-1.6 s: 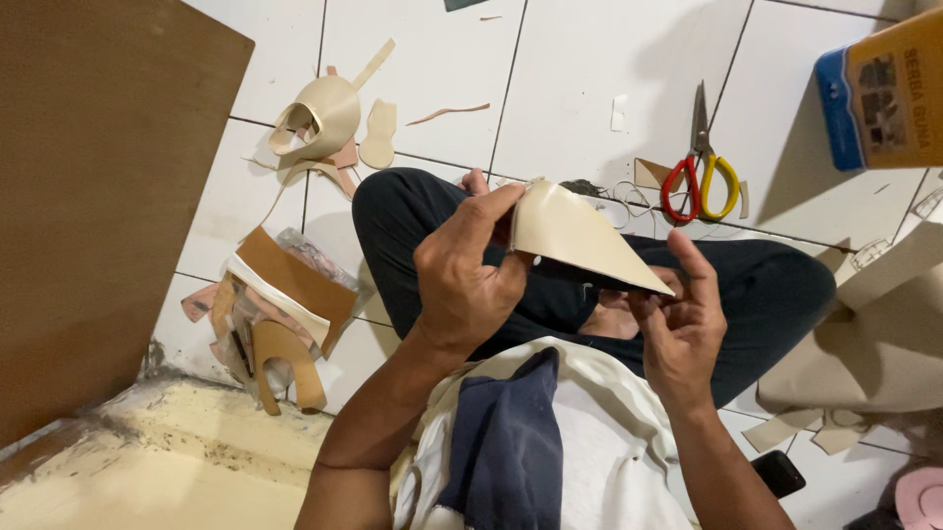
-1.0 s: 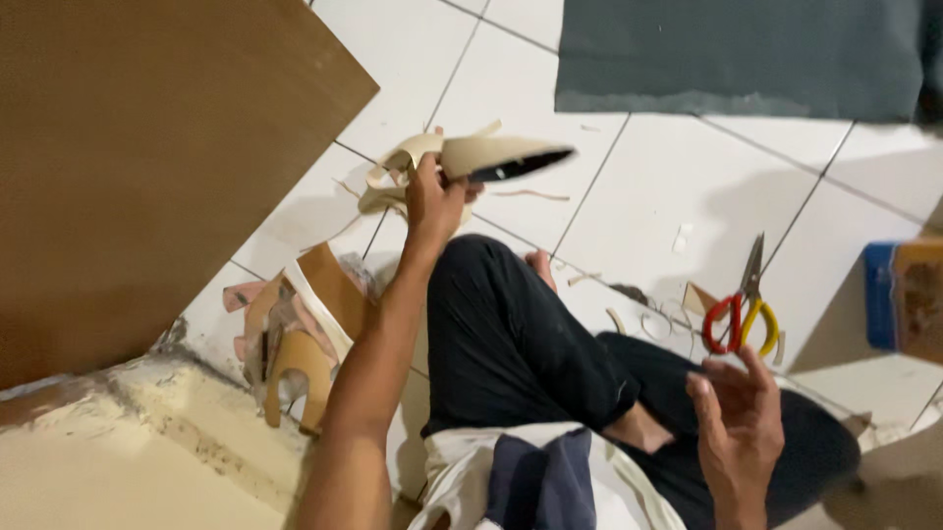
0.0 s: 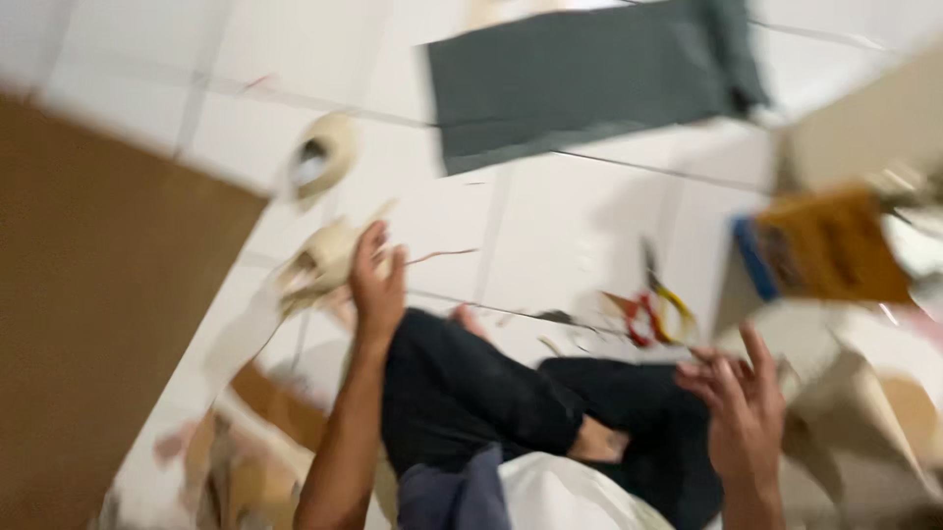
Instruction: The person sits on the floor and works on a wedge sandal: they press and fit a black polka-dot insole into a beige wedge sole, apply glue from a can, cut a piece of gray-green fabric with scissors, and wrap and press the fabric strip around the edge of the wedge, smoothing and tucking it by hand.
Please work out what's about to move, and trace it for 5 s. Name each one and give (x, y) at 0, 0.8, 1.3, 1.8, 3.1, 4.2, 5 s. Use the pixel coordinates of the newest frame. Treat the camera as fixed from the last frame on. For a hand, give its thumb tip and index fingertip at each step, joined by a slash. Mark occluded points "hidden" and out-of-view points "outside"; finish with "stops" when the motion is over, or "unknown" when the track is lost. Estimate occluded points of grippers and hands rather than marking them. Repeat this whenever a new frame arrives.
left hand: (406, 238)/(383, 209) (849, 326)/(917, 280) (833, 309)/(892, 268) (838, 311)/(899, 269) (693, 318)/(699, 323) (671, 353)/(717, 386) (642, 356)/(671, 418)
right hand: (724, 367)/(743, 328) outside (851, 306)/(845, 287) (914, 295)/(881, 262) (707, 381)/(654, 336) (680, 343)/(636, 326) (801, 439)/(679, 334)

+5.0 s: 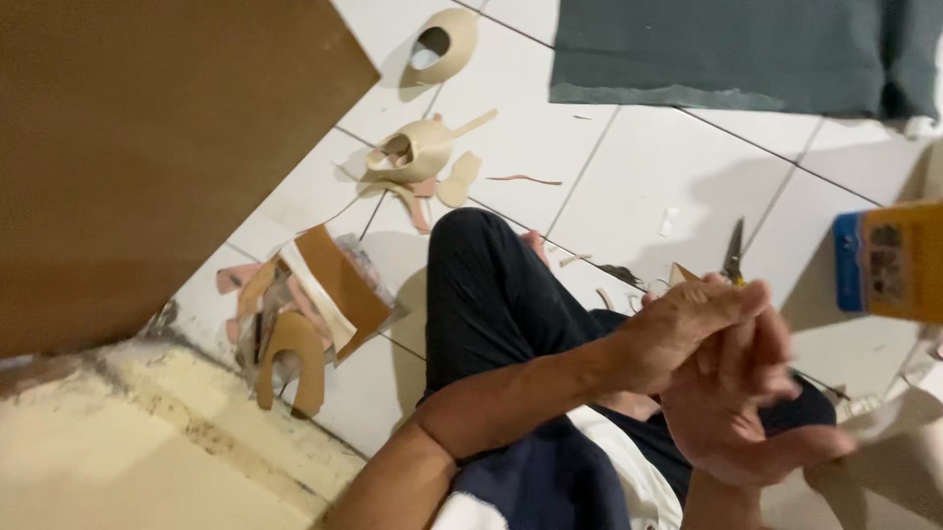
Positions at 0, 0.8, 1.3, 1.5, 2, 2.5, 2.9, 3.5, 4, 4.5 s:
red and yellow scissors: (734, 258) (734, 258) (729, 284) (721, 284) (815, 180) (865, 113) (831, 213) (688, 266) (688, 261) (679, 270)
gray-green fabric sheet: (744, 53) (744, 53) (744, 53) (744, 53) (744, 53) (728, 56) (698, 116) (686, 140) (673, 159) (681, 169)
left hand: (746, 288)/(753, 359) (748, 388)/(768, 313) (627, 237)/(633, 229) (610, 211)/(613, 201) (637, 169)/(626, 132) (607, 87)/(586, 49) (697, 159)/(662, 134) (743, 154)/(730, 125) (725, 174)/(714, 144) (718, 184)/(691, 144)
right hand: (867, 439)/(770, 300) (854, 338)/(827, 277) (723, 289)/(757, 285) (703, 289)/(746, 282) (801, 135)/(829, 149) (845, 55)/(888, 63) (817, 138)/(833, 160) (723, 224)/(647, 233) (719, 218)/(655, 235) (708, 239)/(643, 259)

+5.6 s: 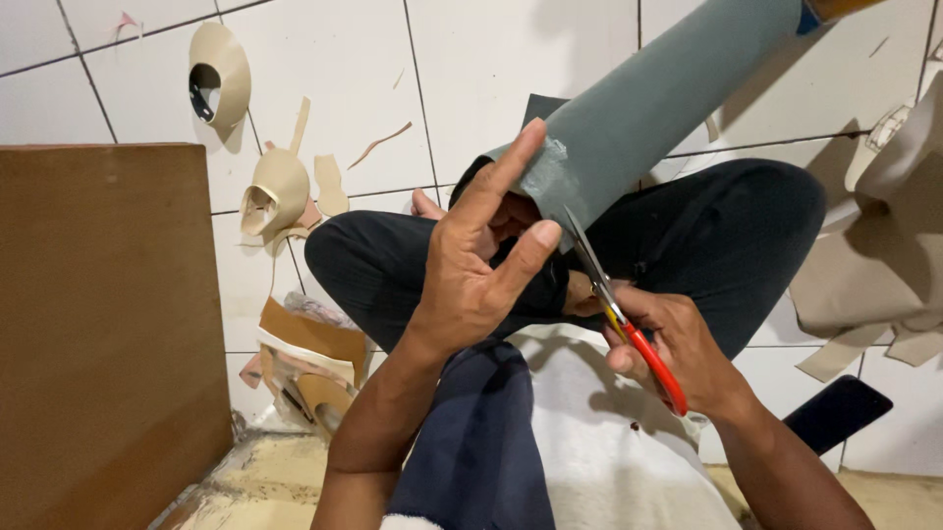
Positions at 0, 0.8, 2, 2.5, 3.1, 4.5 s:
red and yellow scissors: (616, 312) (610, 340) (600, 356) (587, 354) (593, 366) (583, 367)
gray-green fabric sheet: (648, 110) (603, 145) (575, 163) (591, 157) (557, 168) (549, 187)
left hand: (560, 236)/(528, 138) (547, 280)/(493, 171) (523, 292)/(466, 198) (533, 322)/(486, 225) (510, 309)/(436, 201) (508, 329)/(429, 224)
right hand: (609, 360)/(592, 319) (611, 391)/(573, 326) (597, 416)/(574, 362) (591, 412)/(568, 363) (585, 425)/(563, 370) (580, 417)/(558, 368)

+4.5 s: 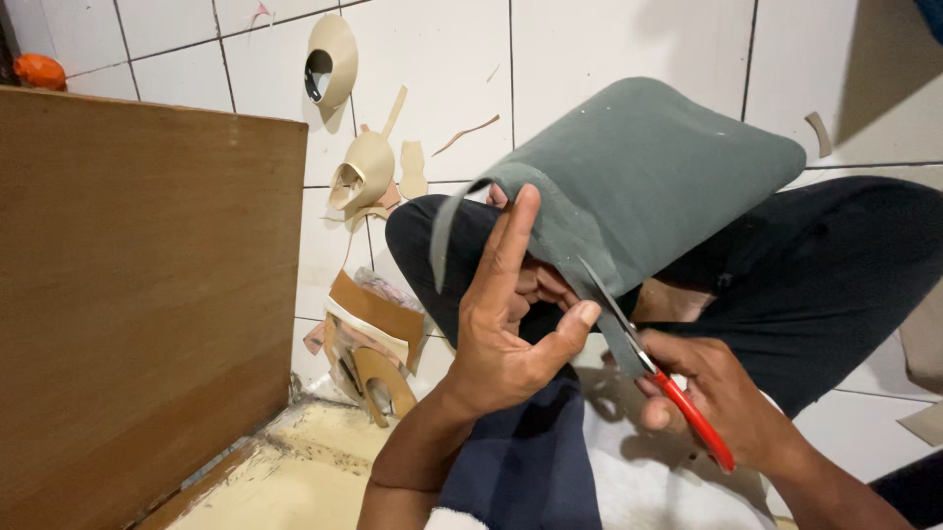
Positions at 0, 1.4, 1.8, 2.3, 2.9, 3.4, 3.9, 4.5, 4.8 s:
red and yellow scissors: (653, 368) (751, 424) (748, 439) (740, 427) (736, 416) (734, 424) (737, 416) (744, 424) (746, 445)
gray-green fabric sheet: (641, 177) (940, 260) (895, 257) (897, 261) (898, 267) (885, 263) (890, 263) (872, 264) (863, 261)
left hand: (583, 309)/(521, 193) (788, 315)/(814, 231) (768, 343)/(799, 237) (752, 349)/(770, 247) (747, 349)/(758, 246) (744, 335)/(741, 229) (745, 337)/(737, 234) (728, 334)/(719, 230) (715, 337)/(708, 230)
right hand: (647, 414)/(622, 368) (715, 438)/(722, 419) (720, 458)/(712, 440) (718, 452)/(700, 434) (719, 436)/(700, 415) (711, 447)/(699, 424) (717, 446)/(697, 419) (752, 468)/(700, 409) (755, 484)/(700, 423)

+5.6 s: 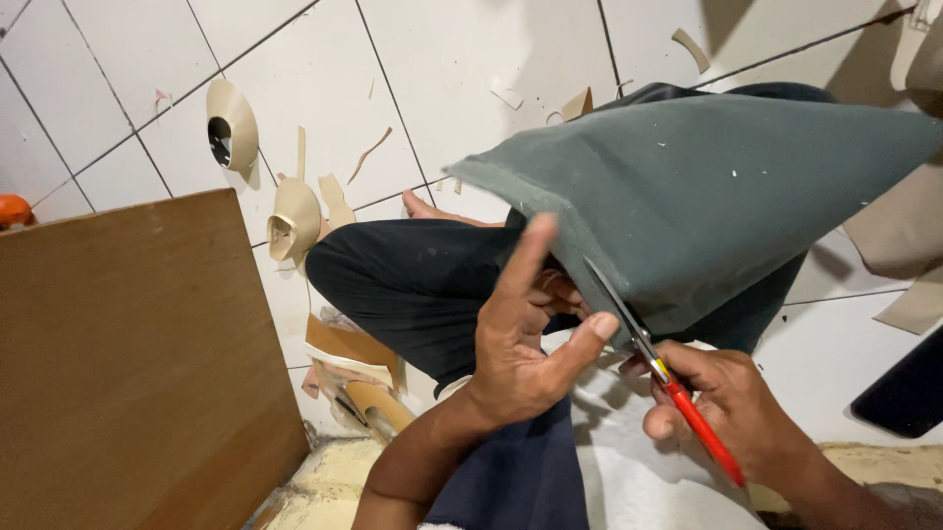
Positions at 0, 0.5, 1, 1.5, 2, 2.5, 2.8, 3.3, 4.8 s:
red and yellow scissors: (662, 374) (665, 376) (658, 383) (648, 365) (655, 370) (643, 357) (643, 360) (629, 353) (572, 337)
left hand: (605, 323)/(548, 213) (582, 302)/(518, 188) (563, 311)/(498, 201) (569, 326)/(505, 215) (557, 312)/(497, 217) (563, 325)/(504, 232) (539, 300)/(482, 216) (542, 317)/(496, 243) (488, 311)/(444, 263)
right hand: (643, 422)/(637, 365) (643, 431)/(638, 369) (658, 434)/(640, 385) (645, 428)/(627, 363) (640, 432)/(630, 366) (630, 418)/(621, 361) (628, 421)/(619, 362) (624, 409)/(608, 360) (554, 396)/(560, 326)

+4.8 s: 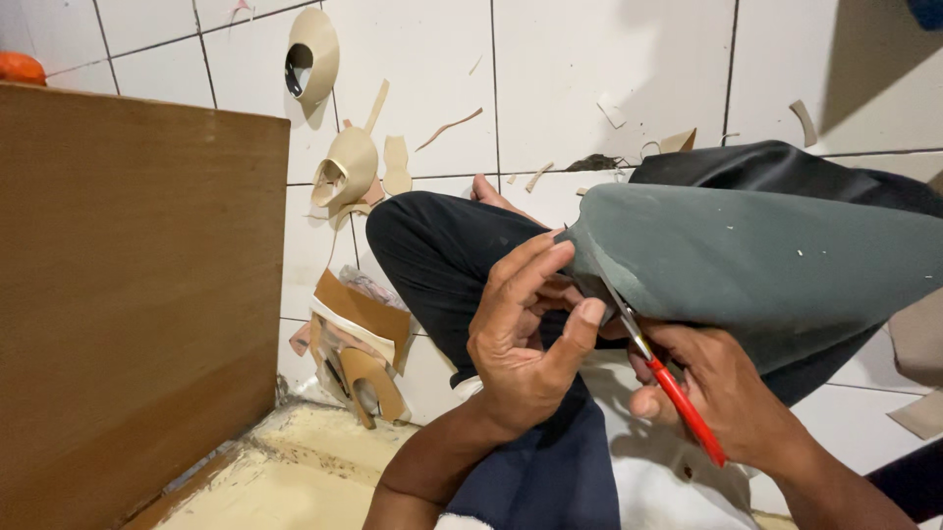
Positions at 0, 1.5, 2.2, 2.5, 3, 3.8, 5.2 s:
red and yellow scissors: (650, 358) (619, 188) (669, 274) (693, 292) (750, 74) (698, 70) (639, 85)
gray-green fabric sheet: (744, 265) (805, 203) stops
narrow gray-green fabric strip: (585, 280) (473, 164) (347, 5) (408, 34) stops
beige shoe upper with strap: (345, 168) (345, 168) (345, 168) (345, 168) (345, 168) (353, 158) (569, 209)
left hand: (591, 309)/(564, 250) (401, 155)/(375, 104) (385, 23)/outside (630, 263)/(646, 177) (469, 215)/(463, 190) (338, 172)/(319, 157) (518, 321)/(466, 254)
right hand: (633, 410)/(625, 345) (552, 265)/(579, 236) (666, 268)/(623, 304) (711, 295)/(656, 321) (712, 100)/(752, 104) (651, 102)/(686, 68) (588, 238)/(571, 218)

